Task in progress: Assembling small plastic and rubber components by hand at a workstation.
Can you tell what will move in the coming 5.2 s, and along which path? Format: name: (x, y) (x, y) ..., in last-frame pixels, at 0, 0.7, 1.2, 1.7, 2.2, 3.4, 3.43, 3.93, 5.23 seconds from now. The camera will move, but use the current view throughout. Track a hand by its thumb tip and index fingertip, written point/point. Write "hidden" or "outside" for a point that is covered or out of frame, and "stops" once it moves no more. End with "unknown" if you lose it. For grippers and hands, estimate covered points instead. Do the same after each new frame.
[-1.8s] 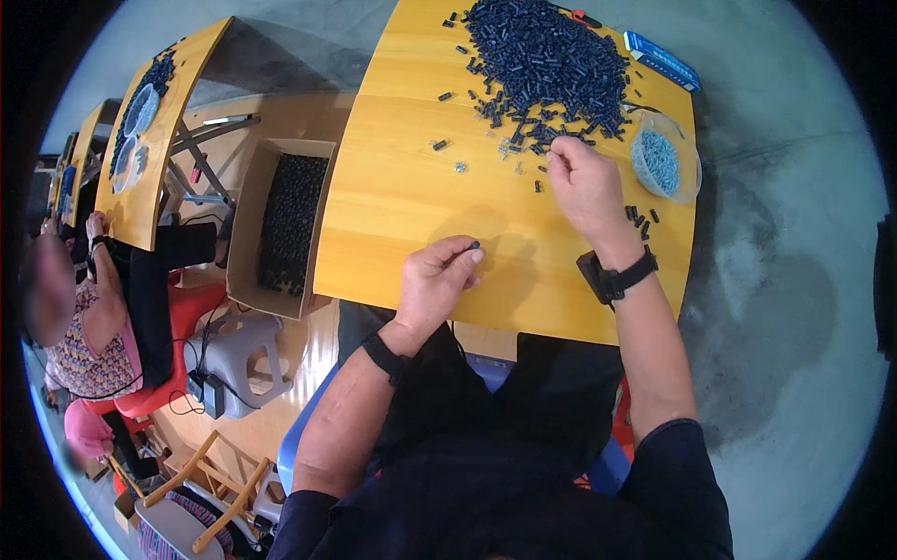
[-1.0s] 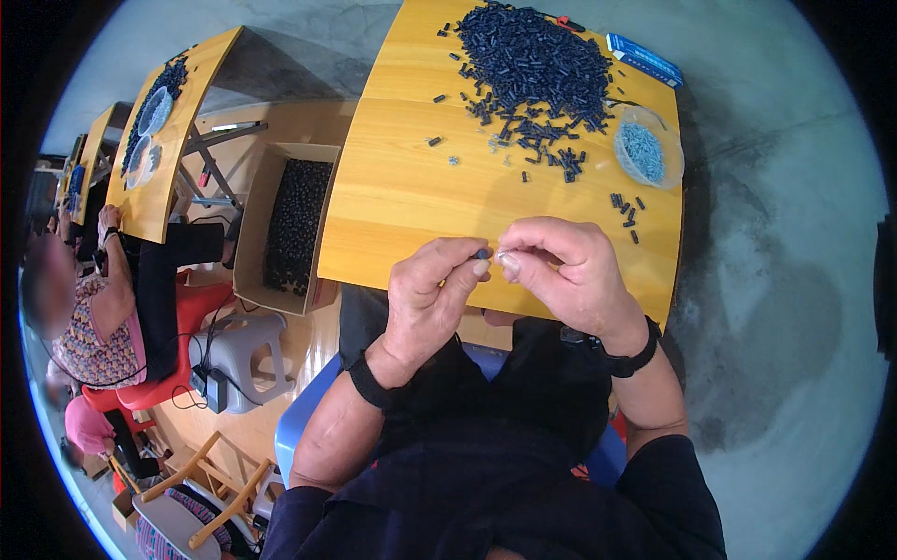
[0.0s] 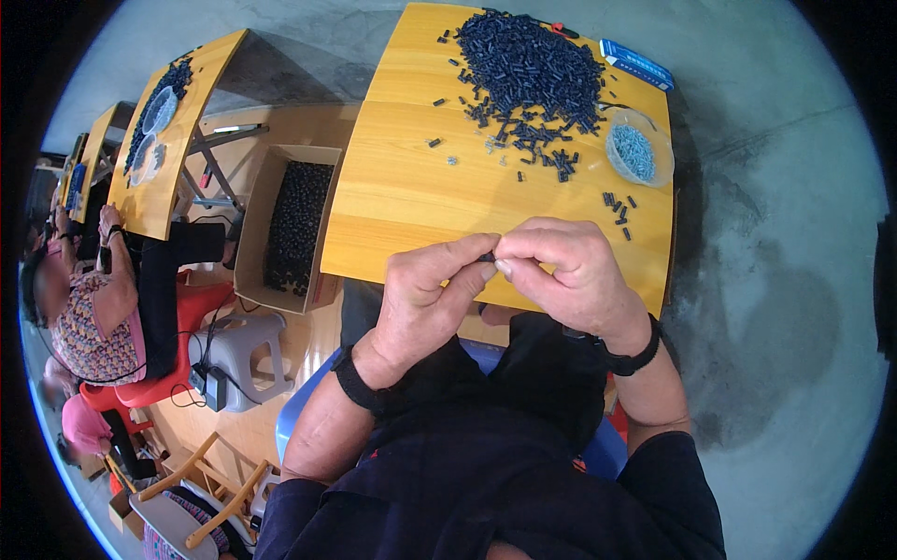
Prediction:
dark blue plastic sleeve: (486, 258) (457, 244) (462, 239) (469, 242) (472, 245) (482, 299) (483, 298) (474, 263) (479, 253)
tiny metal spring: (488, 255) (476, 251) (475, 241) (474, 243) hidden hidden hidden (478, 262) (485, 251)
small dark plastic plunger: (520, 176) (520, 176) (520, 176) (520, 176) (520, 176) (520, 176) (520, 176) (520, 176) (513, 245)
left hand: (484, 268)/(488, 242) (439, 230)/(451, 234) (441, 226)/(457, 233) (449, 225)/(462, 240) (451, 229)/(464, 243) (488, 315)/(493, 302) (488, 313)/(493, 300) (477, 275)/(481, 264) (479, 267)/(483, 248)
right hand: (510, 262)/(503, 255) (490, 258)/(485, 249) (485, 247)/(488, 241) (484, 246)/(489, 240) (476, 253)/(483, 245) (501, 306)/(497, 296) (502, 306)/(496, 295) (525, 201)/(532, 197) (527, 241)/(516, 237)

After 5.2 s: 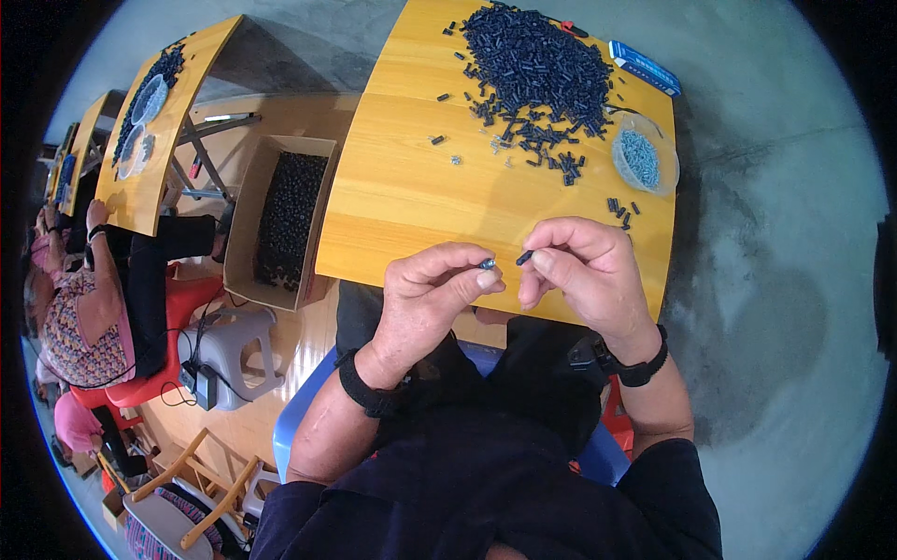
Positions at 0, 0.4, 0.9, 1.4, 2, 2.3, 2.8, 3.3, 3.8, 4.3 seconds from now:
dark blue plastic sleeve: (486, 263) (493, 271) (495, 274) (494, 270) (493, 269) (494, 272) (496, 273) (500, 273) (513, 281) (512, 295)
small dark plastic plunger: (524, 258) (513, 267) (511, 270) (507, 268) (507, 266) (506, 265) (507, 268) (509, 271) (522, 281) (527, 292)
left hand: (486, 278)/(490, 258) (490, 285)/(497, 269) (497, 290)/(501, 274) (492, 281)/(499, 269) (493, 281)/(498, 265) (497, 287)/(500, 271) (499, 287)/(499, 274) (499, 286)/(505, 271) (513, 295)/(518, 281) (521, 311)/(524, 289)
right hand: (538, 254)/(526, 249) (529, 264)/(521, 266) (527, 265)/(521, 267) (521, 263)/(516, 269) (519, 263)/(513, 265) (517, 263)/(513, 263) (519, 266)/(515, 269) (519, 269)/(514, 268) (531, 276)/(528, 273) (542, 291)/(542, 286)

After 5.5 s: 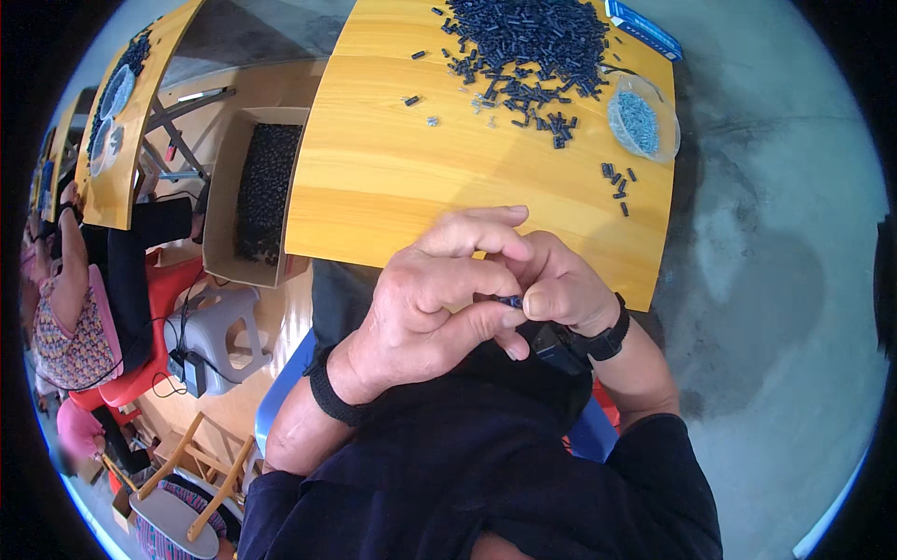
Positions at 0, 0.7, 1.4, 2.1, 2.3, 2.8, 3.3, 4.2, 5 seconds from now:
dark blue plastic sleeve: (507, 300) (503, 293) (509, 291) (508, 328) (503, 350) (503, 379) (502, 381) (502, 389) (496, 376)
small dark plastic plunger: (519, 302) hidden hidden (524, 330) (519, 354) (517, 372) (515, 389) (516, 395) (510, 383)
left hand: (517, 325)/(514, 301) (511, 307)/(515, 298) (520, 308)/(538, 291) (505, 345)/(537, 317) (505, 369)/(527, 347) (506, 398)/(514, 380) (507, 403)/(520, 372) (492, 393)/(531, 384) (495, 391)/(510, 381)
right hand: (524, 299)/(506, 315) (508, 287)/(483, 313) (507, 286)/(463, 298) (545, 320)/(480, 351) (528, 351)/(484, 368) (514, 391)/(491, 395) (525, 397)/(486, 397) (532, 405)/(490, 399) (522, 395)/(482, 390)

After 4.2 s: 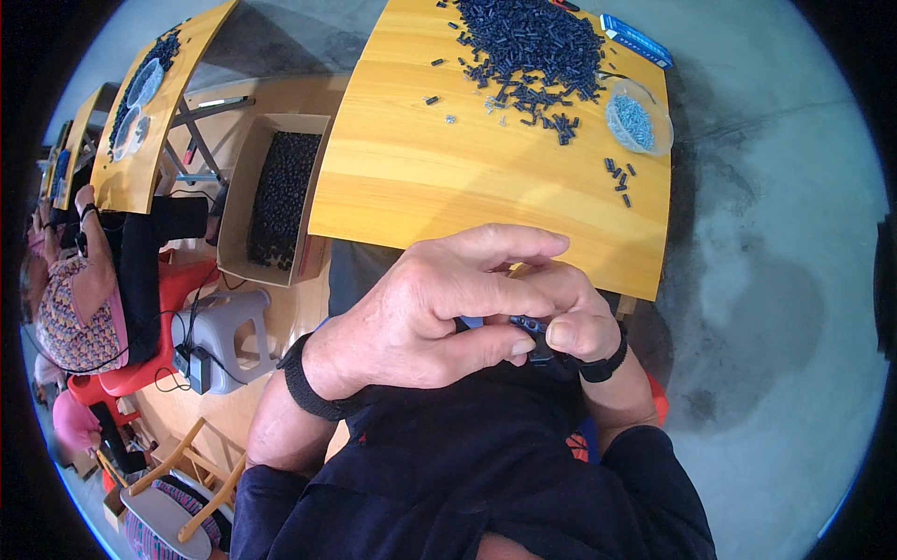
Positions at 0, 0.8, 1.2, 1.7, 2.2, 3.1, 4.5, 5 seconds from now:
dark blue plastic sleeve: (526, 323) (519, 313) (522, 308) (523, 300) (521, 281) (508, 275) hidden (486, 244)
small dark plastic plunger: (540, 329) (533, 320) (536, 313) (535, 305) (537, 285) (526, 277) hidden hidden
left hand: (515, 331)/(554, 309) (518, 331)/(533, 313) (519, 339)/(535, 296) (516, 319)/(539, 291) (519, 306)/(533, 268) (510, 291)/(523, 271) (488, 288)/(510, 283) (486, 260)/(502, 242)
right hand: (556, 333)/(513, 343) (545, 326)/(505, 337) (555, 315)/(500, 329) (557, 307)/(501, 322) (551, 282)/(496, 310) (556, 264)/(456, 283) (487, 281)/(464, 302) (494, 237)/(478, 267)

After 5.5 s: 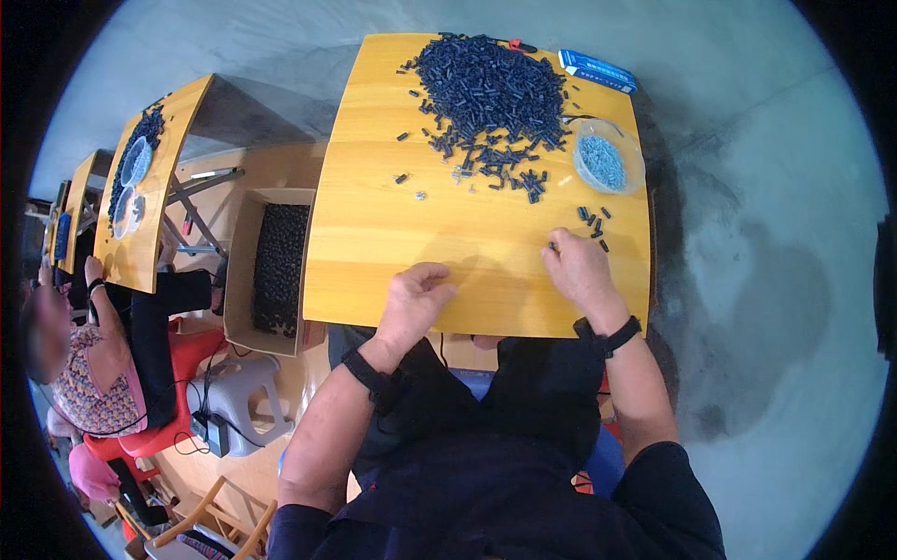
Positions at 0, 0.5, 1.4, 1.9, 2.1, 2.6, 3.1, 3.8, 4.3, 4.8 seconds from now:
dark blue plastic sleeve: hidden hidden hidden hidden hidden hidden hidden (458, 239) (450, 267) (443, 289)
left hand: (448, 291)/(444, 273) (441, 280)/(439, 274) (443, 279)/(440, 276) (443, 277)/(441, 271) (442, 278)/(441, 273) (441, 279)/(440, 275) (444, 280)/(442, 275) (454, 266)/(449, 246) (453, 279)/(450, 262) (442, 292)/(441, 282)
right hand: (545, 250)/(555, 245) (525, 219)/(530, 209) (500, 192)/(500, 186) (497, 204)/(502, 202) (510, 209)/(514, 205) (496, 180)/(499, 180) (494, 172)/(499, 171) (469, 237)/(462, 240) (463, 264)/(458, 262) (460, 251)/(464, 252)

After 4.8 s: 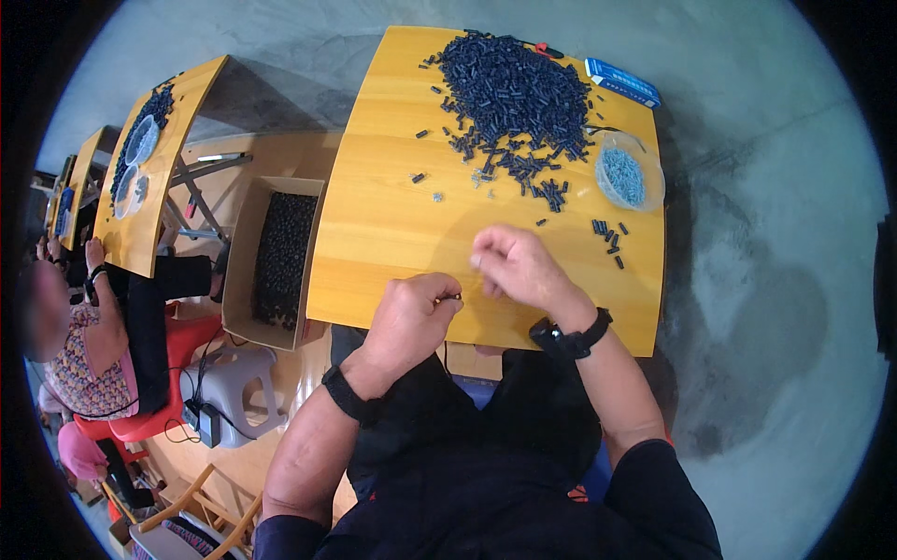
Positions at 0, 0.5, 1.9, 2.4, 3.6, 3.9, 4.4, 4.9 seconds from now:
dark blue plastic sleeve: (455, 297) (443, 275) (459, 280) (471, 288) (480, 295) (480, 296) (473, 289) hidden
tiny metal spring: hidden hidden (506, 234) (491, 284) (490, 297) (489, 300) (482, 288) hidden
left hand: (455, 300)/(454, 290) (445, 282)/(444, 274) (459, 293)/(462, 270) (470, 301)/(476, 286) (481, 306)/(484, 294) (480, 306)/(485, 295) (474, 299)/(481, 289) (467, 304)/(477, 298)
right hand: (475, 259)/(479, 259) (496, 199)/(499, 199) (521, 234)/(510, 227) (508, 285)/(496, 279) (503, 300)/(499, 296) (502, 298)/(497, 297) (494, 298)/(486, 290) (484, 316)/(477, 303)

